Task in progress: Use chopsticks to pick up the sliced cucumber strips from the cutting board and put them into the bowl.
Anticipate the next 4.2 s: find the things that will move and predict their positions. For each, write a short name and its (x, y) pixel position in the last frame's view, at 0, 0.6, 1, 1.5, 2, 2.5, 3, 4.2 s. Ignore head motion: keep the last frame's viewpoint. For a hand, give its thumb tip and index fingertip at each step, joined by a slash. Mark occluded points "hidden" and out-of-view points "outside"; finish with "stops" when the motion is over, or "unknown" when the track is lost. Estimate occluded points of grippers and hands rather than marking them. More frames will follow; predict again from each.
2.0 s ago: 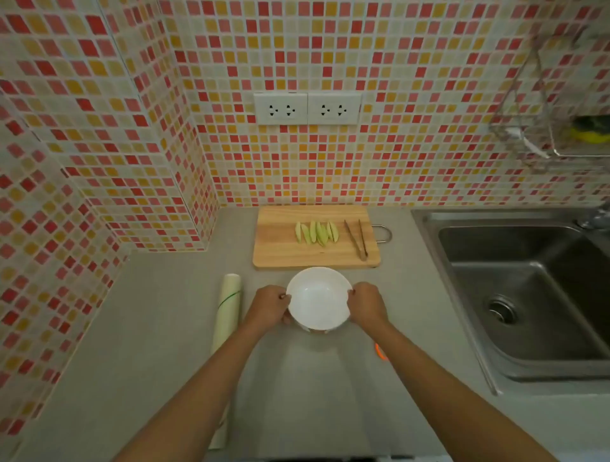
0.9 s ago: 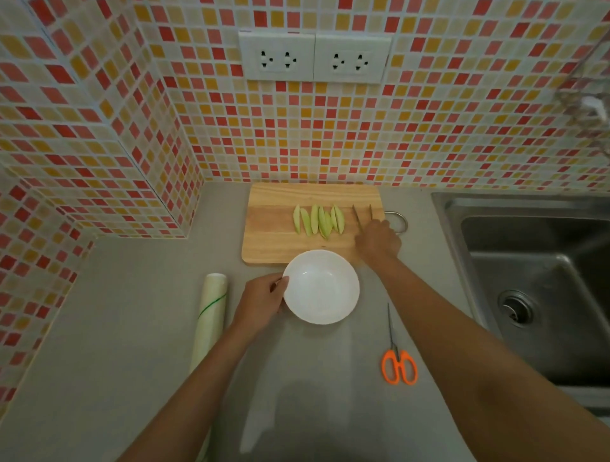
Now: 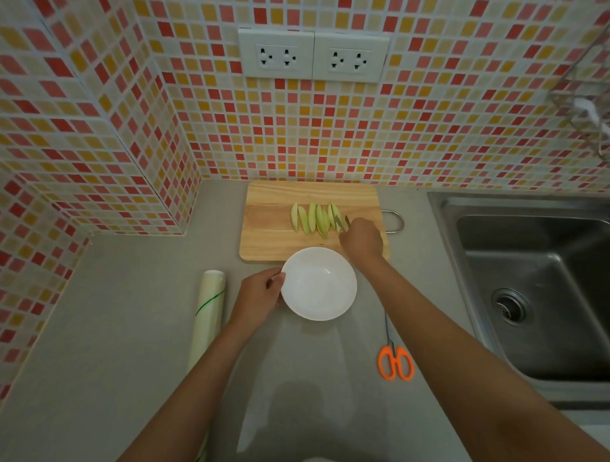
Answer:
metal tongs: (344, 225) (340, 247) (337, 289) (339, 224) (340, 282) (343, 230) (333, 228) (333, 233)
pale green cucumber strip: (337, 216) (330, 234) (322, 290) stops
pale green cucumber strip: (331, 215) (331, 215) (331, 215) (333, 216) (326, 263) (308, 306) stops
pale green cucumber strip: (325, 221) (325, 221) (325, 221) (325, 221) (325, 221) (325, 221) (328, 223) (316, 301)
right hand: (349, 234)/(347, 238) (345, 262)/(352, 277) (339, 297)/(346, 306) (340, 236)/(341, 240) (344, 296)/(358, 314) (345, 238)/(354, 243) (341, 240)/(340, 254) (338, 244)/(345, 251)

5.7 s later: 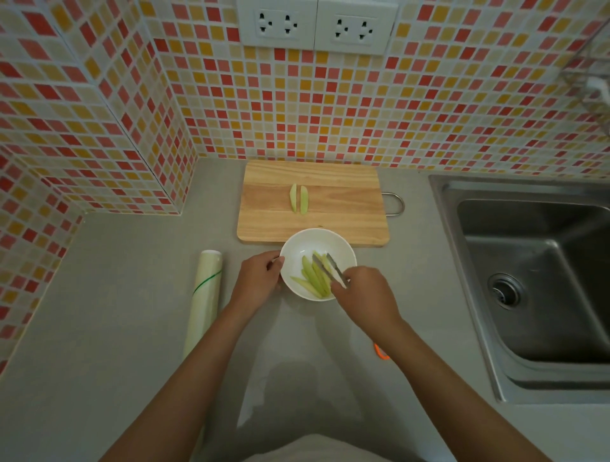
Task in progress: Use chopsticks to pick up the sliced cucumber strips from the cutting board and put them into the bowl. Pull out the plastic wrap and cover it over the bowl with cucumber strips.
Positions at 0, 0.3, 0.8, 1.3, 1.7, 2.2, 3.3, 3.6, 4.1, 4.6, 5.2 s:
white bowl: (318, 265) (318, 265) (318, 265) (318, 265) (318, 265) (318, 265) (318, 265) (321, 273) (316, 318) (313, 320) (320, 329)
metal tongs: (332, 271) (314, 207) (326, 215) (317, 213) (302, 198) (329, 281) (358, 202) (358, 209) stops
pale green cucumber strip: (304, 199) (304, 199) (316, 204) hidden hidden hidden hidden hidden hidden hidden hidden
pale green cucumber strip: (294, 197) (294, 197) (294, 197) (294, 197) (297, 192) (323, 268) hidden hidden hidden hidden hidden
left hand: (280, 257)/(290, 259) (279, 256)/(290, 255) (279, 257)/(289, 263) (279, 259)/(290, 266) (279, 258)/(292, 263) (278, 259)/(291, 264) (280, 259)/(289, 253) (282, 269)/(296, 266) (273, 307)/(284, 306) (274, 302)/(284, 298) (206, 306)/(189, 312)
right hand: (336, 279)/(346, 293) (316, 215)/(320, 221) (331, 229)/(342, 243) (318, 223)/(331, 233) (309, 209)/(308, 214) (334, 290)/(342, 299) (355, 211)/(361, 223) (358, 266)/(365, 284) (357, 305)/(359, 328) (352, 307)/(353, 325) (355, 301)/(360, 293)

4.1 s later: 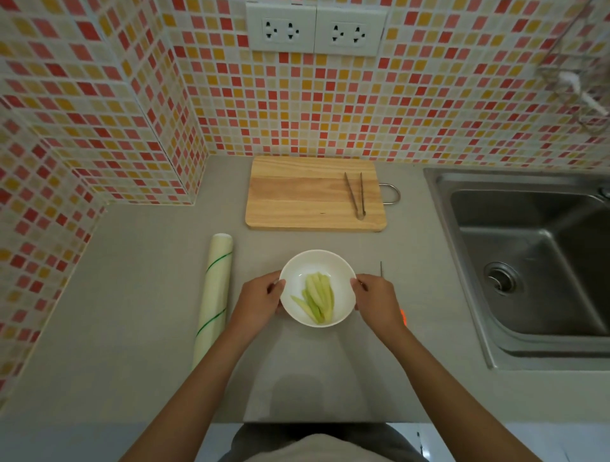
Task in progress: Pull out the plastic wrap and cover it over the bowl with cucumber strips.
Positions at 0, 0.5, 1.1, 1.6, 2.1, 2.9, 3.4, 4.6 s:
plastic wrap roll with green stripe: (212, 313) (212, 313) (213, 314) (253, 285) (312, 280) (313, 278) (308, 266) (295, 275)
clear plastic wrap sheet: hidden hidden hidden hidden hidden (337, 254) (337, 258) (338, 287)
left hand: (279, 281)/(290, 281) (280, 276)/(289, 275) (219, 281)/(203, 288) (261, 243)/(262, 266) (304, 228)/(312, 244) (308, 227)/(312, 245) (297, 211)/(311, 231) (307, 247)/(306, 253)
right hand: (356, 279)/(359, 299) (352, 280)/(353, 298) (354, 274)/(359, 270) (328, 249)/(326, 248) (322, 237)/(326, 245) (346, 226)/(344, 241) (351, 235)/(346, 253) (376, 241)/(363, 244)

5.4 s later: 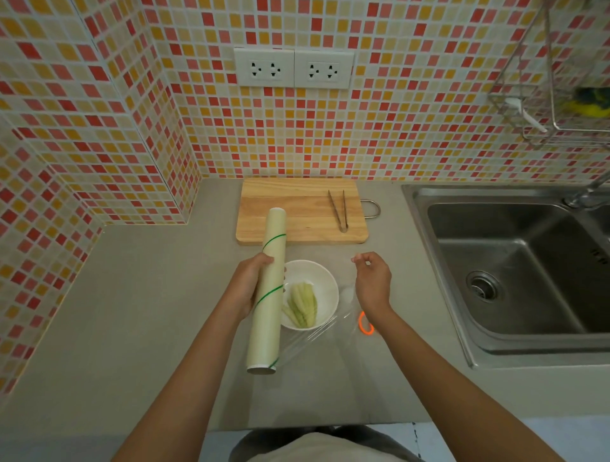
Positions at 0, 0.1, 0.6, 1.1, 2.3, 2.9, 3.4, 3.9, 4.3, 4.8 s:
plastic wrap roll with green stripe: (270, 288) (267, 290) (256, 287) (253, 294) (254, 298) (256, 299) (255, 298) (250, 296) (241, 298) (239, 301)
clear plastic wrap sheet: (319, 295) (319, 295) (311, 298) (307, 302) (304, 303) (302, 303) stops
left hand: (275, 260)/(281, 267) (285, 259)/(282, 267) (280, 269)/(269, 268) (262, 274)/(263, 274) (262, 276)/(262, 277) (261, 277)/(261, 278) (266, 272)/(264, 278) (261, 274)/(255, 275) (246, 274)/(251, 281) (241, 276)/(248, 286)
right hand: (361, 256)/(352, 259) (360, 258)/(351, 261) (361, 261)/(352, 265) (358, 269)/(353, 276) (332, 267)/(322, 262) (328, 269)/(317, 264) (330, 271)/(318, 267) (333, 266)/(317, 266) stops

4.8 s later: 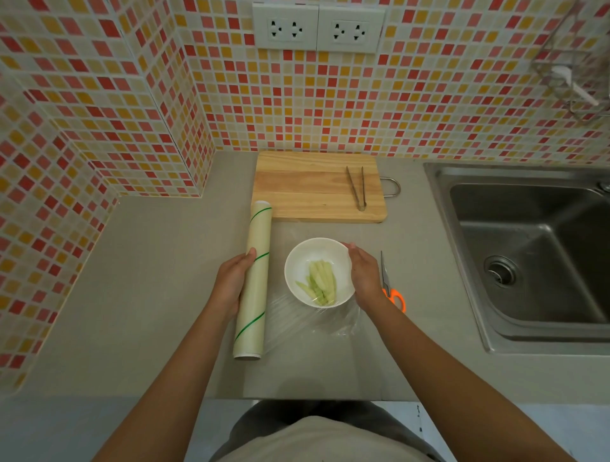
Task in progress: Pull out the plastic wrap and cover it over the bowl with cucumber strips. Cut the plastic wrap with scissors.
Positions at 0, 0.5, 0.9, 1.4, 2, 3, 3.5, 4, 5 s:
orange-handled scissors: (387, 288) (387, 288) (387, 288) (395, 301) (363, 331) (249, 420) (246, 403) (249, 365) (244, 305)
right hand: (352, 246)/(335, 246) (363, 242)/(348, 244) (372, 256)/(367, 257) (389, 297)/(394, 292) (365, 300)/(366, 316) (270, 357)/(273, 397) (268, 351)/(269, 385) (268, 321)/(271, 354) (269, 276)/(275, 316)

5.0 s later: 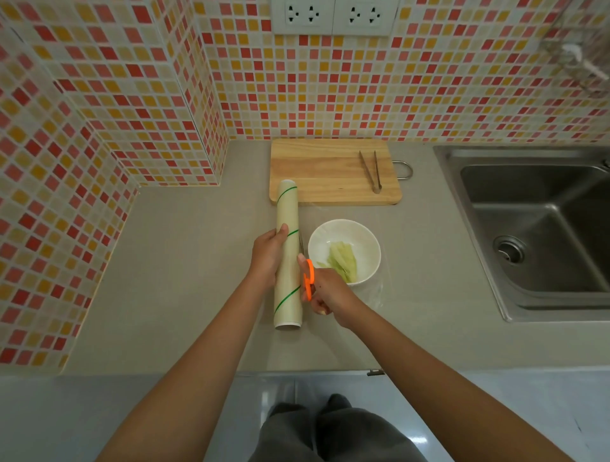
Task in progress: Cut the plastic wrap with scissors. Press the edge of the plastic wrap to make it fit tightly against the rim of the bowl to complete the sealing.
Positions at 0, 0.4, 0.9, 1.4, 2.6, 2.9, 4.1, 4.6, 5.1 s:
plastic wrap roll with green stripe: (288, 251) (288, 250) (289, 248) (289, 248) (278, 258) (263, 275) stops
orange-handled scissors: (306, 262) (304, 244) (303, 223) (305, 209) (335, 163) (397, 220) (412, 259) stops
left hand: (287, 227)/(295, 237) (286, 224)/(295, 235) (287, 220)/(296, 232) (287, 220)/(299, 232) (277, 230)/(286, 241) (265, 249)/(260, 266) (291, 224)/(285, 225) (320, 222)/(323, 230) (308, 216)/(312, 229)
right hand: (299, 254)/(307, 291) (298, 236)/(304, 271) (297, 216)/(302, 248) (301, 202)/(305, 236) (327, 165)/(327, 189) (390, 225)/(396, 249) (394, 217)/(382, 222) (370, 225)/(359, 222) (373, 228)/(359, 226)

